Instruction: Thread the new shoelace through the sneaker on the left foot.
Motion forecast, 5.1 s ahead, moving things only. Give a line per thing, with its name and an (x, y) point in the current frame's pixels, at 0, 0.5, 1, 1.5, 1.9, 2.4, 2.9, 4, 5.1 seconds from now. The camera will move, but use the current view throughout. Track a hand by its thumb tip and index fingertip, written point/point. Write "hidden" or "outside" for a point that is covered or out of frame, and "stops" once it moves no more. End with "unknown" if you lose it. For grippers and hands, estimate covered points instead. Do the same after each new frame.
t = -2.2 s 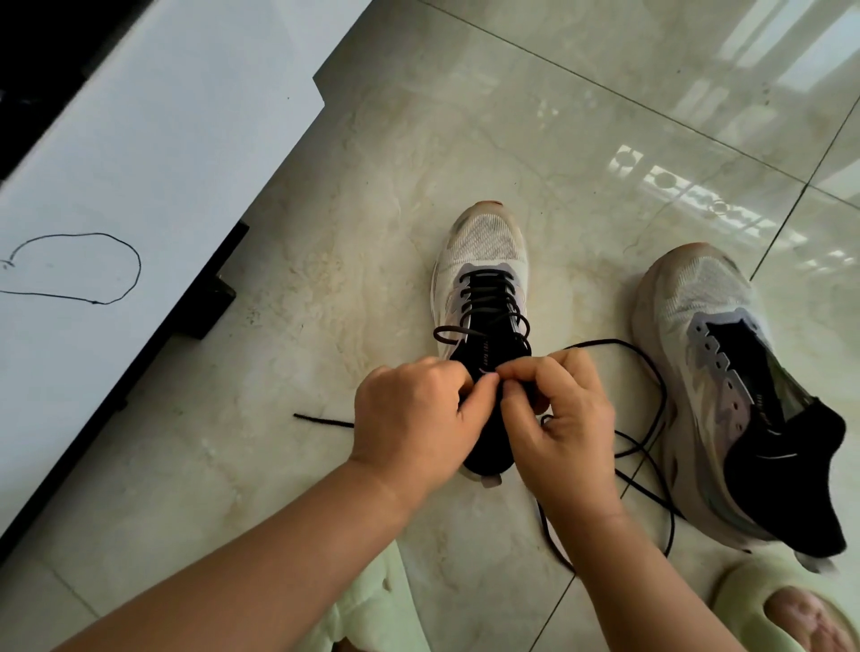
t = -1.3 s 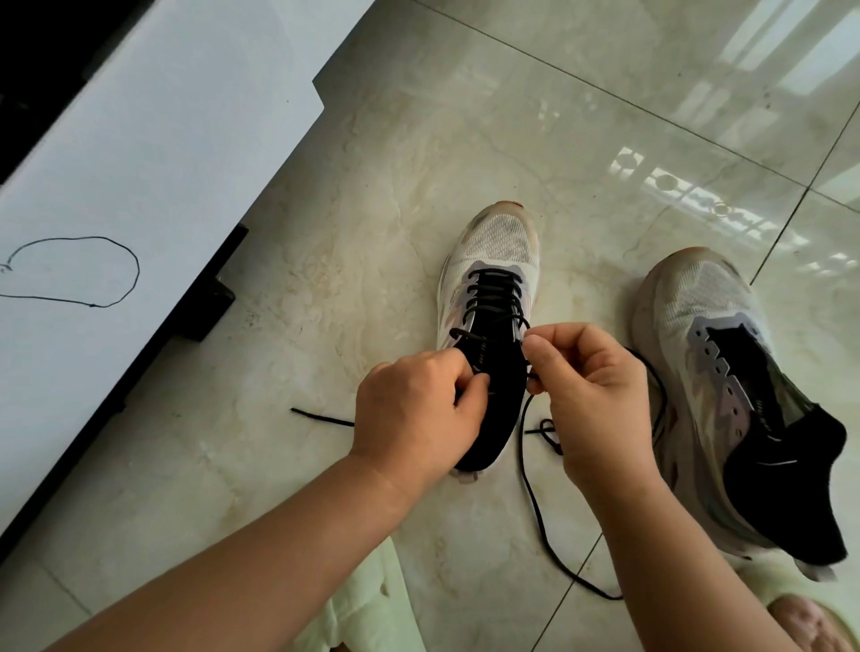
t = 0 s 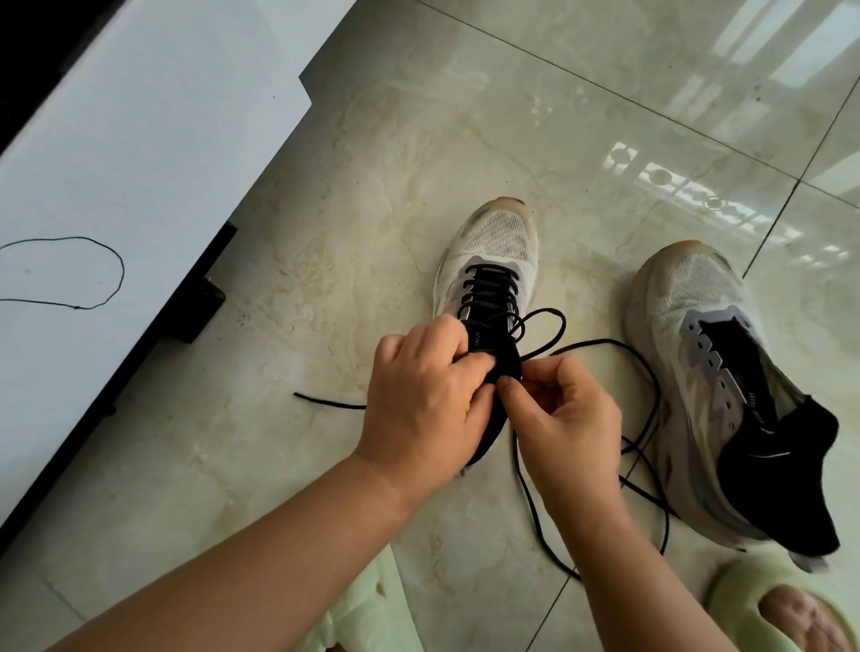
black shoelace: (493, 309) (485, 323) (481, 310) (487, 315) (486, 317) (479, 308) (477, 298) (464, 306) (466, 304)
left hand: (482, 384)/(480, 367) (382, 357)/(379, 376) (478, 413)/(434, 468) (479, 384)/(476, 374) (448, 335)/(454, 346) (413, 318)/(413, 333) (388, 334)/(400, 329) (440, 335)/(456, 337) (455, 364)/(445, 330)
right hand: (503, 378)/(508, 373) (517, 371)/(515, 373) (515, 394)/(486, 343) (509, 377)/(505, 365) (525, 366)/(517, 350) (503, 362)/(500, 331) (526, 275)/(515, 258) (463, 352)/(461, 345) (478, 368)/(488, 384)

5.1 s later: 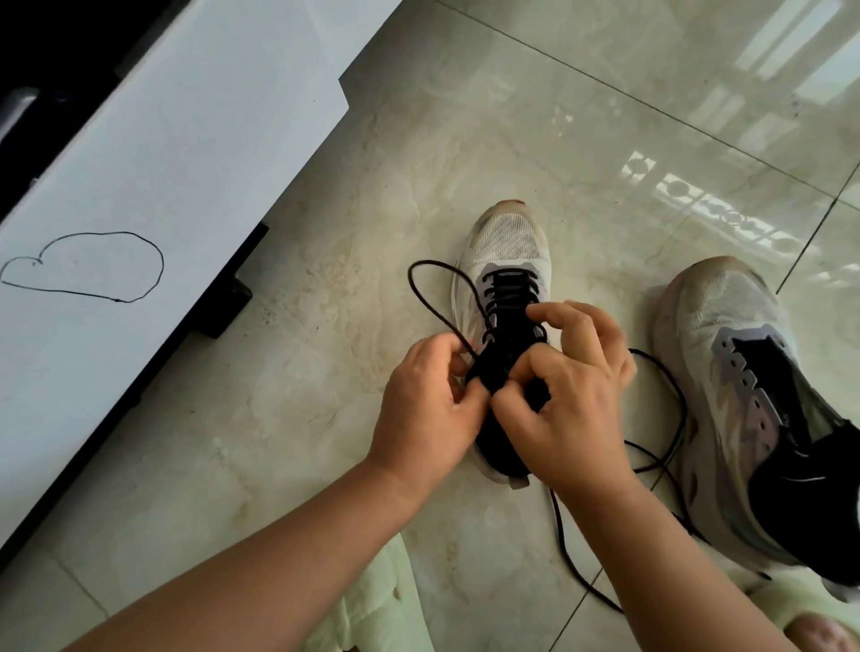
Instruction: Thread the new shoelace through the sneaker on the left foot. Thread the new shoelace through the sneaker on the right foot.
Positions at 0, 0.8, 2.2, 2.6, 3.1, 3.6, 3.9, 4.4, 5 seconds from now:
white sneaker with black tongue: (507, 336) (507, 330) (507, 314) (503, 335) stops
white sneaker with black tongue: (759, 417) (759, 417) (759, 417) (759, 417) (759, 417) (759, 417) (759, 417) (759, 417) (799, 422)
black shoelace: (500, 312) (517, 310) (518, 301) (527, 327) stops
black shoelace: (656, 460) (656, 460) (656, 460) (656, 460) (656, 460) (656, 460) (656, 460) (702, 506) outside
left hand: (483, 371)/(474, 337) (477, 362)/(499, 275) (536, 344)/(531, 307) (641, 362)/(639, 352) unknown
right hand: (508, 377)/(518, 393) (548, 402)/(558, 415) (547, 399)/(523, 365) (671, 375)/(670, 386) unknown

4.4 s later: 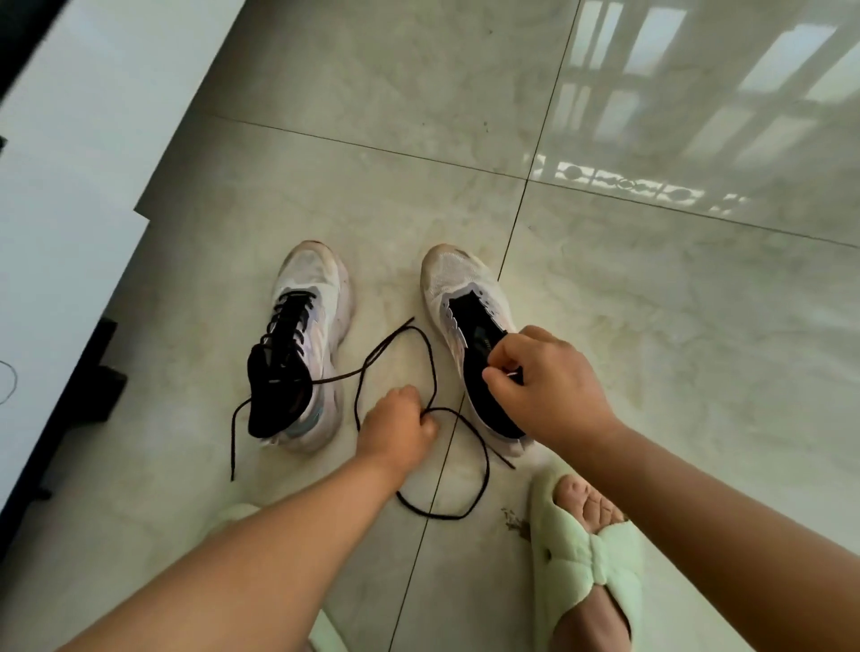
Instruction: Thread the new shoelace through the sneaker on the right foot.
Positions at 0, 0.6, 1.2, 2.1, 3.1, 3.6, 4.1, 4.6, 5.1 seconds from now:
black shoelace: (441, 419) (339, 383) hidden hidden hidden outside hidden hidden hidden
left hand: (428, 407)/(418, 406) (329, 341)/(325, 359) outside/(163, 64) (214, 344)/(179, 39) (186, 104)/(182, 201) (144, 337)/(134, 270) (109, 196)/(137, 262) (229, 212)/(262, 188) outside
right hand: (487, 360)/(487, 362) (447, 430)/(442, 392) (106, 17)/(125, 118) (55, 222)/outside (228, 112)/(220, 133) (325, 205)/(340, 219) (296, 203)/(317, 223) (215, 210)/(183, 213) (368, 176)/(399, 209)

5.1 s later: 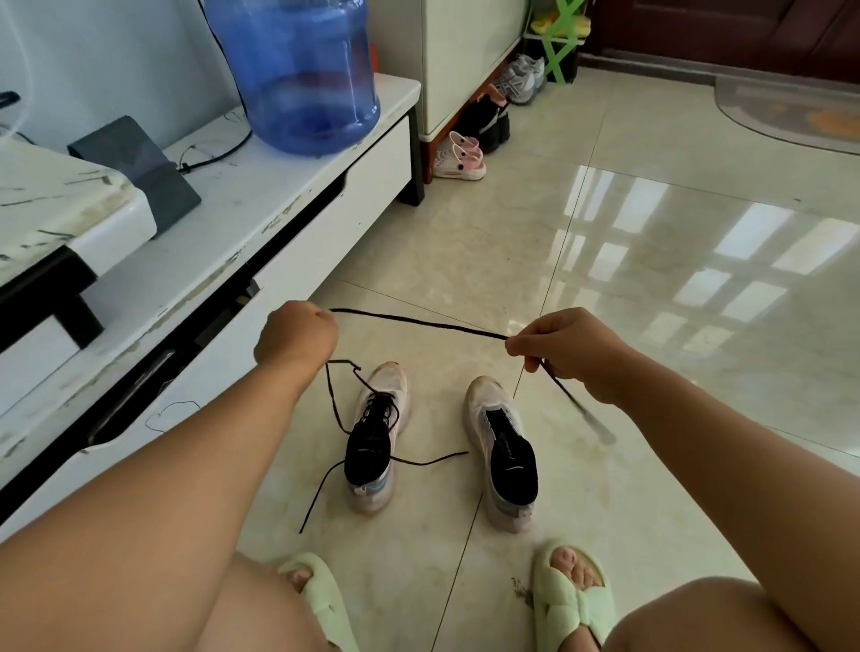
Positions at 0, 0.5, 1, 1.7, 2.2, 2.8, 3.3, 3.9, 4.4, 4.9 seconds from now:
white sneaker with black tongue: (504, 450) (504, 450) (504, 450) (504, 450) (504, 450) (504, 450) (489, 496) (489, 494) (488, 499) (488, 501)
black shoelace: (410, 320) (446, 352) (466, 411) (469, 395) (456, 402) (460, 425) (450, 426) stops
left hand: (316, 316)/(320, 336) (407, 333)/(419, 334) (456, 377)/(459, 371) (460, 424)/(479, 419) (463, 428)/(474, 418) (460, 430)/(462, 405) (457, 435)/(460, 411) (475, 439)/(482, 438) (468, 441)/(473, 441) (464, 443)/(466, 454)
right hand: (506, 344)/(513, 355) (557, 345)/(527, 330) (527, 381)/(523, 384) (497, 404)/(512, 421) (514, 407)/(509, 413) (495, 439)/(493, 441) (482, 451)/(479, 452) (473, 444)/(479, 451) (477, 454)/(479, 458) (471, 455)/(472, 455)

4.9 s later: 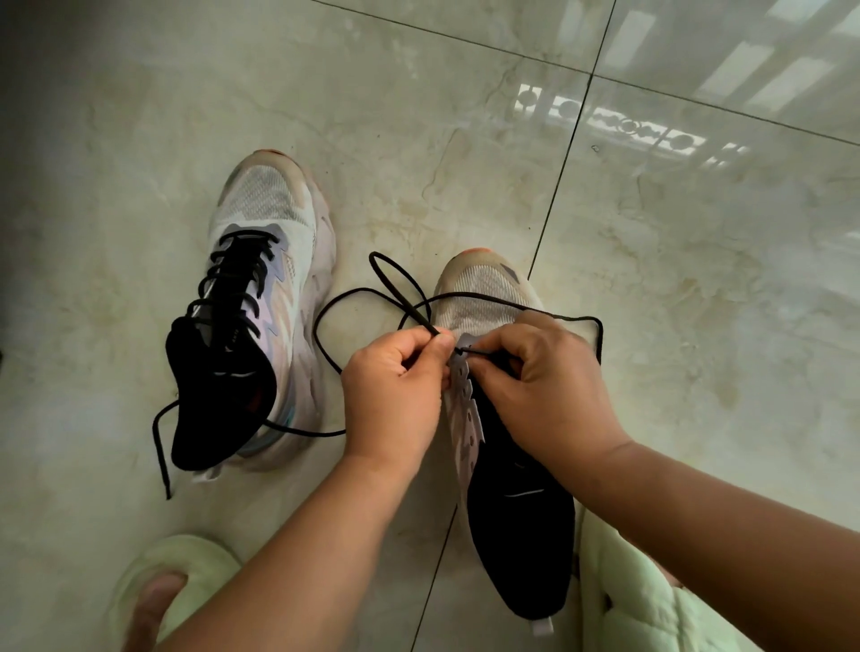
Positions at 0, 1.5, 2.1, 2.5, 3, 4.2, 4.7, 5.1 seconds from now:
white sneaker with black tongue: (503, 433) (509, 424) (502, 414) (525, 425) (530, 420) (521, 420) (496, 394) (499, 392)
black shoelace: (417, 307) (427, 302) (496, 270) (436, 267) (439, 286) (431, 290) (436, 274) (449, 275)
left hand: (449, 326)/(454, 351) (470, 325)/(472, 334) (484, 296)/(464, 316) (452, 324)/(463, 342) (480, 328)/(490, 338) (478, 349)/(500, 339) (463, 332)/(488, 292) (482, 294)/(487, 293)
right hand: (464, 354)/(466, 352) (497, 352)/(493, 355) (491, 334)/(484, 329) (474, 318)/(450, 284) (504, 353)/(512, 349) (482, 340)/(496, 340) (546, 364)/(565, 376) (485, 358)/(501, 310)

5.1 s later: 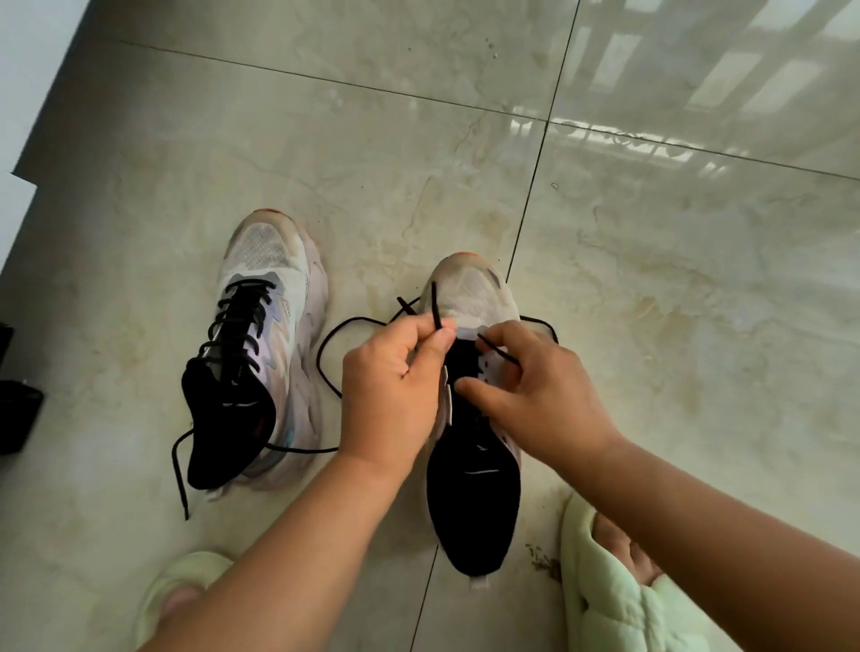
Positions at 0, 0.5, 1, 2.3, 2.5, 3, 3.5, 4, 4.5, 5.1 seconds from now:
black shoelace: (419, 309) (432, 322) (387, 322) (399, 325) (402, 325) (454, 368) (391, 320) (451, 375) (397, 321) (414, 323)
left hand: (446, 325)/(452, 324) (455, 353)/(444, 348) (441, 353)/(437, 346) (443, 343)/(442, 345) (441, 349)/(447, 344) (427, 345)/(435, 343) stops
right hand: (454, 380)/(469, 337) (438, 339)/(430, 332) (453, 359)/(458, 356) (442, 335)/(464, 350) (444, 337)/(456, 351) (486, 430)/(498, 420) (439, 333)/(462, 344) (476, 433)/(495, 430) (441, 341)/(456, 354) (436, 346)/(460, 360)

